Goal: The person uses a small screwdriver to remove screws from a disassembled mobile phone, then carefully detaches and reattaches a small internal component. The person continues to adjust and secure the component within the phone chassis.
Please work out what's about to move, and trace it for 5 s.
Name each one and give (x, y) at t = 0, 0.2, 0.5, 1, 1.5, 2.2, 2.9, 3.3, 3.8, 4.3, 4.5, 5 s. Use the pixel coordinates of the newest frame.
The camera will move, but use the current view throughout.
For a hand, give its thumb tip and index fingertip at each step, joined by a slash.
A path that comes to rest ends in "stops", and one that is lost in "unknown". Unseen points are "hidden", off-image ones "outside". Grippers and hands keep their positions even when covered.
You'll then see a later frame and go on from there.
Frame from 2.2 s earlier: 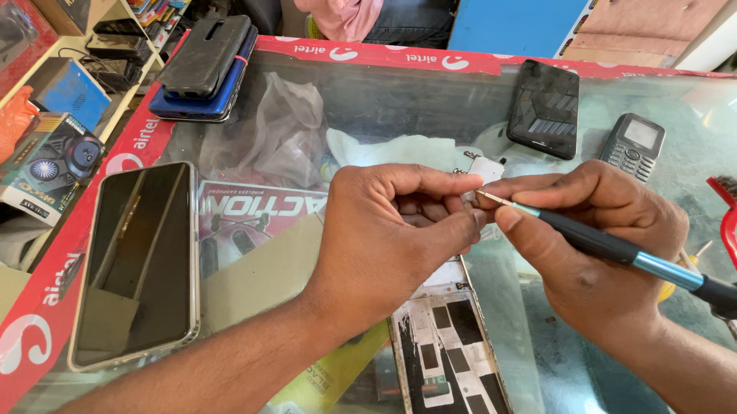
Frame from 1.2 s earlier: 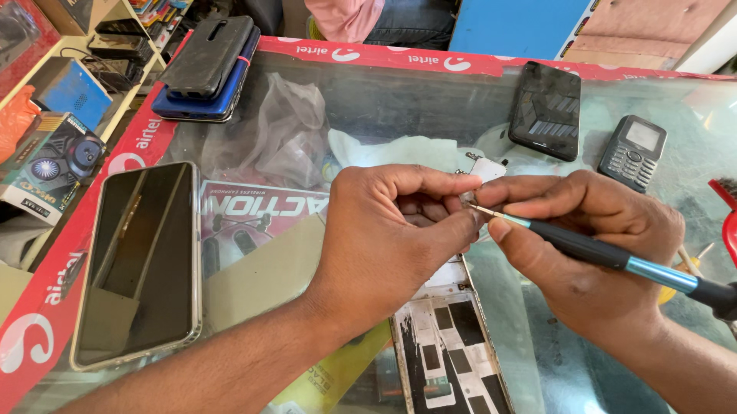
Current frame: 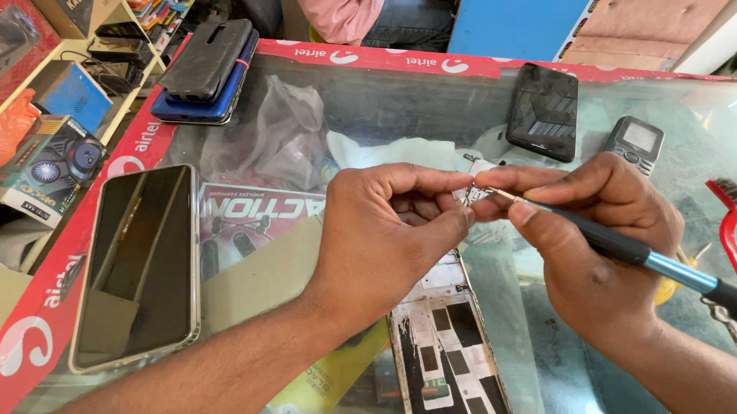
black and blue precision screwdriver: (616, 243) (613, 226) (615, 228) (599, 240) (591, 237) (595, 225) (602, 227) (605, 231) stops
tiny silver phone component: (470, 193) (465, 190) (453, 185) (463, 187) (469, 191) (473, 199) (472, 201) (473, 205) (473, 205) (474, 204) (473, 211) (472, 211)
left hand: (464, 214)/(472, 185) (458, 208)/(467, 176) (456, 197)/(453, 165) (455, 202)/(472, 164) (473, 213)/(473, 184) (474, 222)/(478, 191) (471, 219)/(476, 194) (473, 223)/(475, 201) (471, 220)/(473, 201) (473, 220)/(477, 200) (476, 224)/(480, 204) (473, 225)/(475, 207)
right hand: (524, 196)/(540, 201) (518, 191)/(524, 200) (520, 200)/(526, 211) (505, 208)/(518, 199) (495, 216)/(502, 204) (498, 220)/(509, 207) (503, 216)/(513, 209) (505, 221)/(513, 215) (500, 221)/(511, 218) (502, 218)/(517, 215) (504, 215)/(518, 214) (499, 224)/(511, 218)

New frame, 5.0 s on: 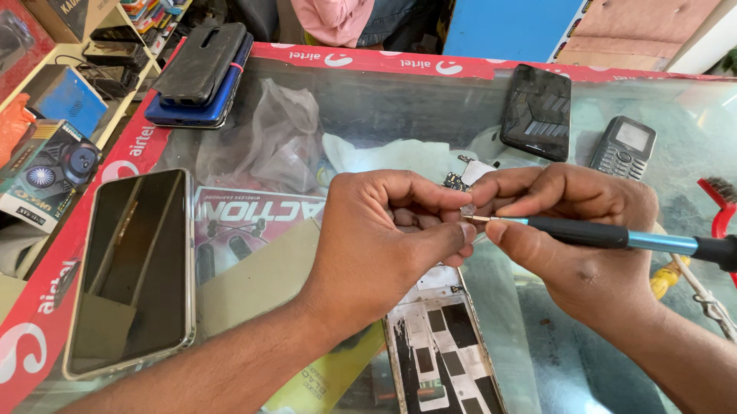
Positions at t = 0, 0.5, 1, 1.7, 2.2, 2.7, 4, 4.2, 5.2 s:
black and blue precision screwdriver: (599, 235) (596, 227) (597, 229) (565, 233) (598, 240) (603, 234) (612, 229) (611, 234) (614, 237)
tiny silver phone component: (468, 212) (467, 210) (467, 210) (444, 209) (466, 209) stops
left hand: (469, 226)/(470, 208) (468, 223)/(470, 202) (470, 226)/(471, 202) (445, 222)/(443, 203) (474, 223)/(465, 206) (478, 223)/(472, 205) (465, 218)/(465, 203) stops
right hand: (494, 224)/(506, 218) (495, 211)/(509, 212) (497, 212)/(508, 214) (470, 216)/(488, 208) (494, 219)/(509, 213) (496, 209)/(516, 207) (510, 205)/(527, 206) stops

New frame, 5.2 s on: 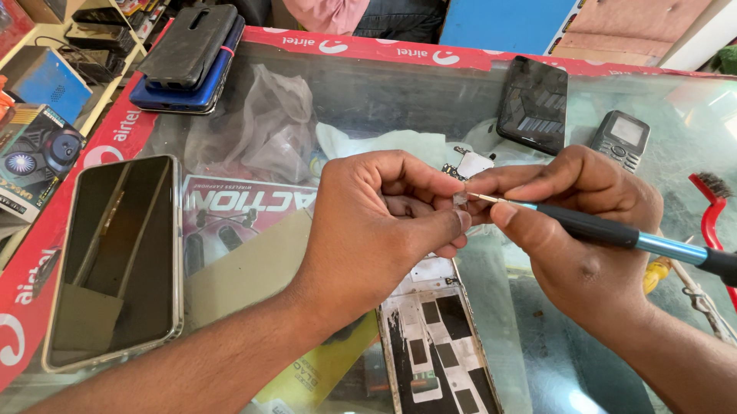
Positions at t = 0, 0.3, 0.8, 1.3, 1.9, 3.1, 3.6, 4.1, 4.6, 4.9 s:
right hand: (501, 201)/(520, 202) (500, 199)/(520, 202) (499, 214)/(515, 209) (499, 198)/(520, 201) (491, 205)/(514, 206) (492, 208)/(512, 207) (494, 209)/(513, 205) (493, 208)/(512, 206) (491, 203)/(511, 203) (487, 209)/(508, 206)

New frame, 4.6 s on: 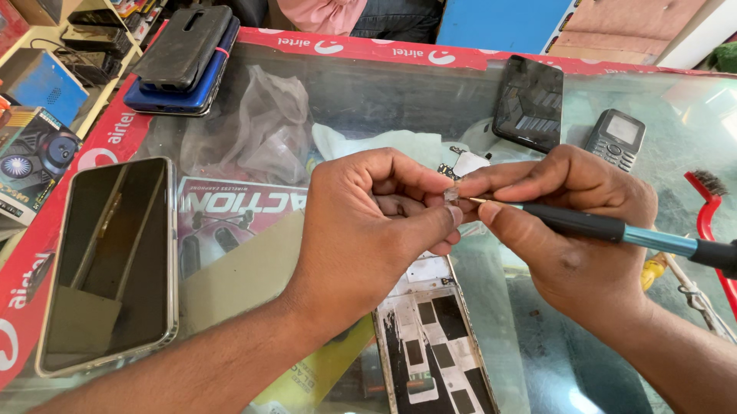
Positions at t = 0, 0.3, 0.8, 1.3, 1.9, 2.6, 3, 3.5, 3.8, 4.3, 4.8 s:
left hand: (451, 208)/(447, 193) (454, 207)/(450, 192) (455, 206)/(450, 191) (455, 209)/(451, 198) (453, 205)/(461, 180) (453, 207)/(456, 182) stops

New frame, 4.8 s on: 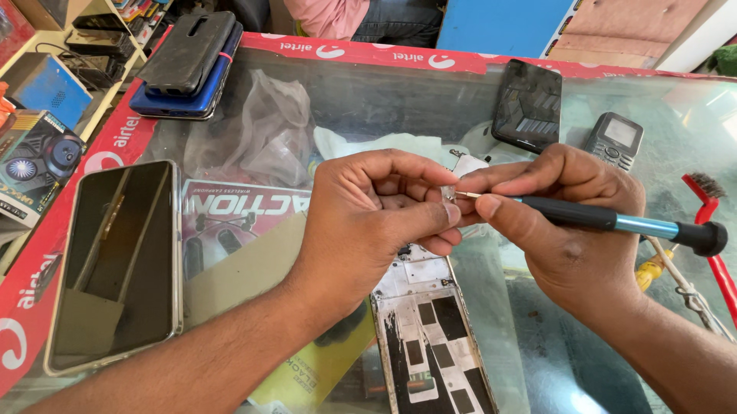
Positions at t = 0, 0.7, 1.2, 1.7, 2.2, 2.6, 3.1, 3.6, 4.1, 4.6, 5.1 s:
black and blue precision screwdriver: (591, 216) (594, 217) (589, 218) (595, 224) (600, 223) (596, 222) (599, 224) (620, 205) (554, 203) (536, 197) (515, 195)
left hand: (451, 206)/(455, 184) (453, 207)/(453, 188) (456, 206)/(452, 190) (456, 207)/(452, 191) (454, 210)/(453, 192) (455, 210)/(454, 192) (453, 210)/(454, 192) (444, 210)/(447, 181) (444, 194)/(448, 190) (439, 186)/(455, 189) (436, 176)/(448, 192)
right hand: (490, 202)/(508, 203) (488, 201)/(510, 206) (486, 205)/(502, 206) (488, 203)/(509, 204) (493, 198)/(512, 204) (491, 200)/(511, 208) (496, 196)/(514, 203) (526, 166)/(505, 151) (474, 190)/(455, 182) (458, 210)/(460, 205) (459, 206)/(452, 205)

